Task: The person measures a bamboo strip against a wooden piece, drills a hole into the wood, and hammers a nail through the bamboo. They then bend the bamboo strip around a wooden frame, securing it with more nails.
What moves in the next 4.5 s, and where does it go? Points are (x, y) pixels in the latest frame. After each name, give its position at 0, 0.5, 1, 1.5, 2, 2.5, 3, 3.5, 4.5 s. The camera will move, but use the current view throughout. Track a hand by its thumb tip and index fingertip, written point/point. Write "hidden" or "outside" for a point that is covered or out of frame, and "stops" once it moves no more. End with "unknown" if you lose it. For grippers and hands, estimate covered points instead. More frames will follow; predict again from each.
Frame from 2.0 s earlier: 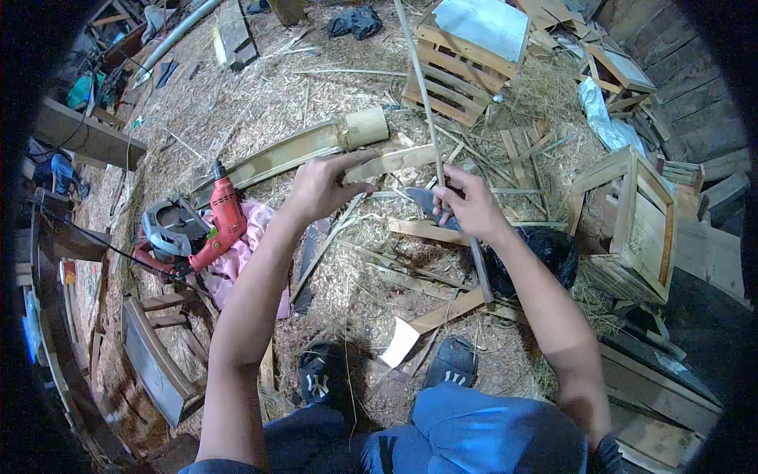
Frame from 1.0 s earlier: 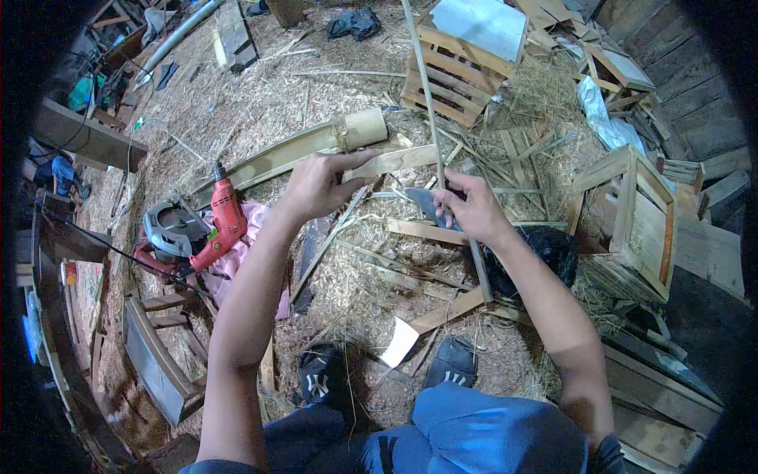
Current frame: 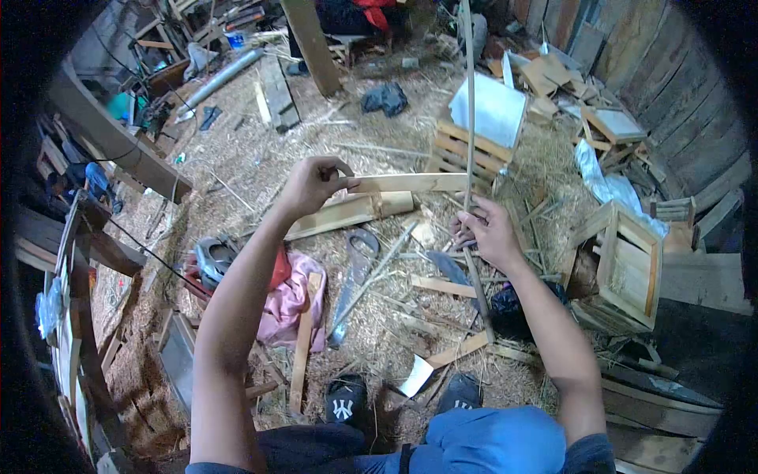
short flat wooden slat: (409, 182) (331, 114) (311, 124) (316, 126) (326, 101) hidden hidden hidden hidden
long thin bamboo strip: (471, 113) (417, 19) (391, 41) (397, 39) (420, 6) hidden hidden hidden hidden
left hand: (349, 180)/(345, 175) (260, 123)/(270, 117) (258, 135)/(269, 134) (259, 130)/(274, 131) (272, 101)/(280, 103) unknown
right hand: (460, 213)/(455, 199) (409, 141)/(406, 126) (386, 150)/(385, 136) (391, 153)/(390, 137) (407, 82)/(408, 74) unknown

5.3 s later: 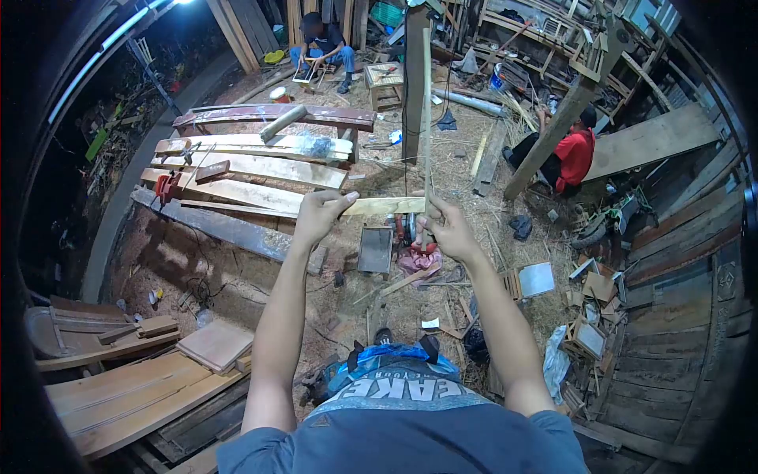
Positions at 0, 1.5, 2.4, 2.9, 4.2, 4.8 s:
short flat wooden slat: (383, 205) (393, 206) (474, 222) (557, 247) (496, 292) (490, 292)
long thin bamboo strip: (428, 133) (460, 146) (558, 184) (617, 247) (520, 306) (516, 303)
left hand: (354, 191)/(344, 208) (358, 189)/(358, 190) (434, 193)/(436, 188) (515, 207)/(515, 206) (480, 279)/(487, 272) (487, 282)/(487, 277)
right hand: (419, 219)/(414, 193) (445, 213)/(448, 186) (522, 226)/(525, 219) (579, 269)/(582, 267) (506, 306)/(508, 305) (503, 305)/(506, 303)

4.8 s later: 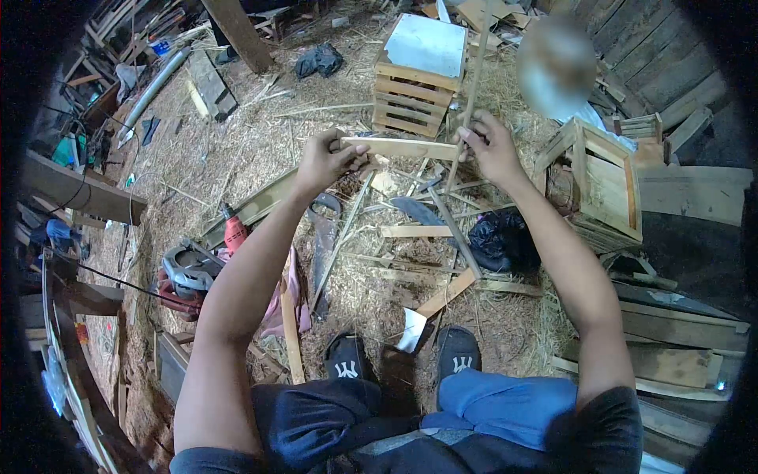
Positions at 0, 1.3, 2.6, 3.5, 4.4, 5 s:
short flat wooden slat: (400, 148) (392, 146) (389, 137) (391, 150) (372, 206) (283, 262)
long thin bamboo strip: (474, 85) (456, 86) (452, 84) (457, 97) (446, 175) (403, 201)
left hand: (363, 147)/(353, 143) (356, 138)/(346, 144) (354, 133)/(341, 144) (361, 145)/(343, 154) (335, 181)/(337, 186) (274, 226)/(276, 220)
right hand: (460, 127)/(458, 116) (445, 122)/(449, 111) (439, 151)/(437, 148) (441, 166)/(437, 164) (439, 184)/(432, 190) (404, 183)/(401, 190)

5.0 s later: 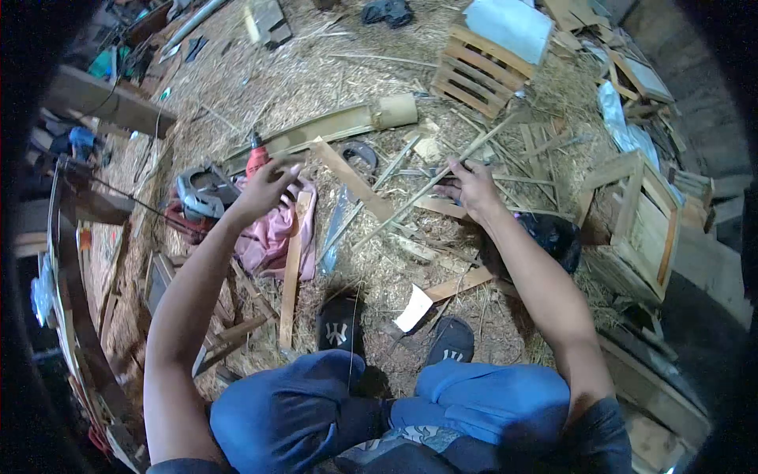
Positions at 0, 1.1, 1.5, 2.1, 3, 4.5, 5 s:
long thin bamboo strip: (444, 174) (364, 201) (366, 195) (368, 192) (362, 197) stops
left hand: (299, 167)/(303, 160) (307, 260)/(313, 260) (312, 257)/(314, 259) (318, 257)/(318, 261) (309, 263)/(315, 268) (311, 264)/(312, 263) (320, 259)/(316, 256)
right hand: (451, 156)/(445, 162) (377, 172)/(376, 180) (372, 173)/(372, 184) (398, 149)/(403, 153) (410, 129)/(414, 126) stops

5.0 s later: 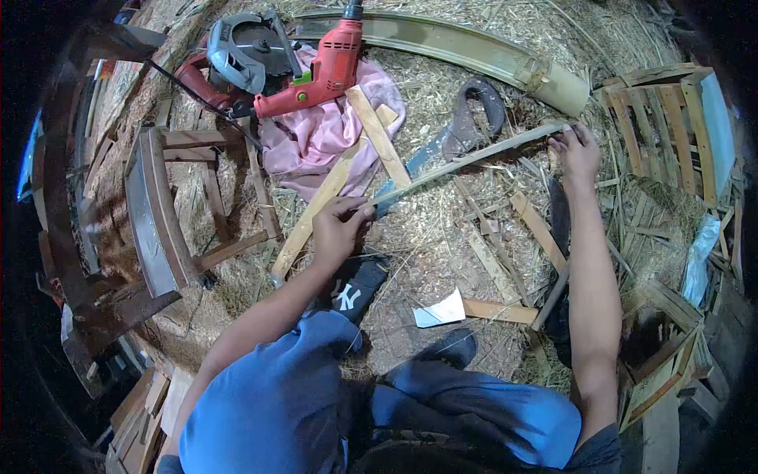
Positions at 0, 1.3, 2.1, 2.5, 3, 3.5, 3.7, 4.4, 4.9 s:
long thin bamboo strip: (464, 161) (452, 144) (453, 103) (458, 102) (467, 94) (478, 89) (477, 88) (467, 85) (455, 89)
long thin bamboo strip: (465, 164) (453, 149) (454, 114) (459, 113) (468, 106) (478, 101) (478, 99) (468, 95) (456, 100)
left hand: (370, 208)/(366, 199) (323, 181)/(324, 164) (261, 157)/(263, 121) (264, 153)/(266, 118) (250, 142)/(255, 118) (238, 138)/(242, 118) (239, 139)/(242, 116) (234, 134)/(238, 116) (233, 132)/(238, 117)
right hand: (566, 122)/(568, 116) (607, 124)/(604, 118) (645, 118)/(640, 103) (648, 122)/(644, 104) (653, 122)/(649, 105) (664, 131)/(657, 106) (655, 128)/(653, 104) (642, 120)/(642, 103) (638, 118)/(638, 102)

